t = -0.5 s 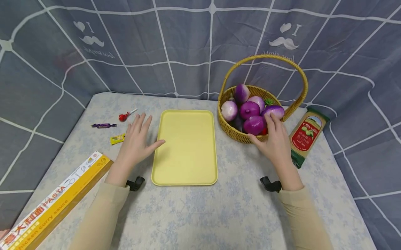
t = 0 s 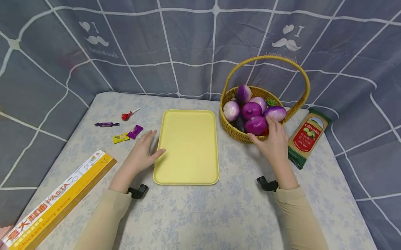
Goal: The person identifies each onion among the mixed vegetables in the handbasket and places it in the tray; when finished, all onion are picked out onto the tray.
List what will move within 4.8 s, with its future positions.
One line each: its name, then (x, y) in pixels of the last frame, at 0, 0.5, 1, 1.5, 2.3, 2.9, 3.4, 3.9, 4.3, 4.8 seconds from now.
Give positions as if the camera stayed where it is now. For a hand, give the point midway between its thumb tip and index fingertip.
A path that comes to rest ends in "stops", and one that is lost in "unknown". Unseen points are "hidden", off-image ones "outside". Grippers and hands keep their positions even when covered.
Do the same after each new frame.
small purple onion: (256, 125) (256, 126) (256, 126) (238, 120) (187, 121) (179, 122) stops
right hand: (256, 126) (256, 125) (256, 124) (237, 118) (184, 118) (176, 121) (176, 121) (187, 114) (214, 106) (230, 105)

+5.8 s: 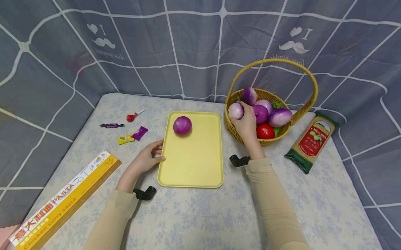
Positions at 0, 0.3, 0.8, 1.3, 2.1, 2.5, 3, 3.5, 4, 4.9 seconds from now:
whitish onion: (236, 111) (236, 111) (238, 109) (225, 116) (190, 142) (186, 145) (185, 144) (186, 144) (193, 143) (192, 145)
right hand: (234, 109) (234, 109) (238, 107) (227, 115) (191, 139) (186, 142) (187, 143) (189, 142) (194, 140) (256, 117)

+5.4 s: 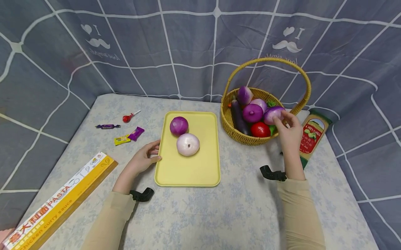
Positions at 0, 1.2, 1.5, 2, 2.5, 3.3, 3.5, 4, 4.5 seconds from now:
violet and white onion: (274, 115) (272, 112) (272, 112) (272, 113) (255, 111) (212, 116) (207, 117) (202, 122) (203, 123)
right hand: (277, 113) (270, 110) (271, 111) (272, 111) (257, 110) (214, 115) (208, 117) (203, 120) (203, 122)

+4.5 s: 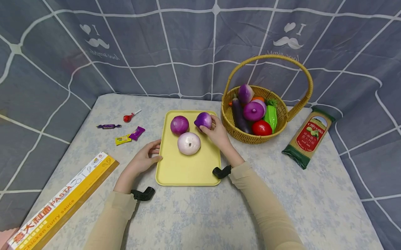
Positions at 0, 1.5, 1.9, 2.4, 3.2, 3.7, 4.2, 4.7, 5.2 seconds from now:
right hand: (203, 121) (209, 121) (207, 122) (214, 118) (257, 109) (258, 110) (255, 110) stops

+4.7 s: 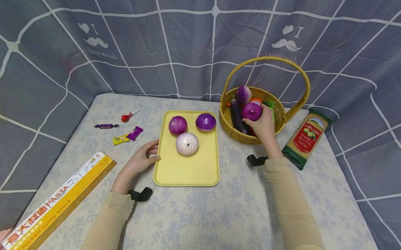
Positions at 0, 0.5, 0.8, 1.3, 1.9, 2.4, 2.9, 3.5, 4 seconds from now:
magenta onion: (252, 112) (253, 112) (254, 110) (246, 114) (221, 130) (210, 141) stops
right hand: (251, 111) (252, 111) (254, 111) (246, 114) (220, 130) (209, 140) stops

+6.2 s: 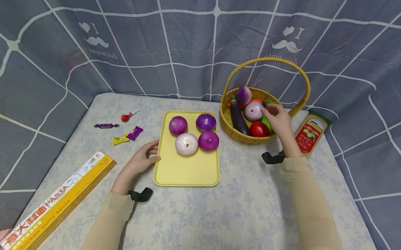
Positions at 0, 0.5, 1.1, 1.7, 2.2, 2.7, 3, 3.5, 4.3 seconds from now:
pale lilac onion: (253, 111) (253, 111) (251, 111) (252, 111) (252, 111) (238, 121) (223, 134) (198, 156) (182, 168)
right hand: (263, 107) (258, 106) (252, 108) (252, 110) (255, 109) (240, 119) (225, 133) (198, 155) (181, 167)

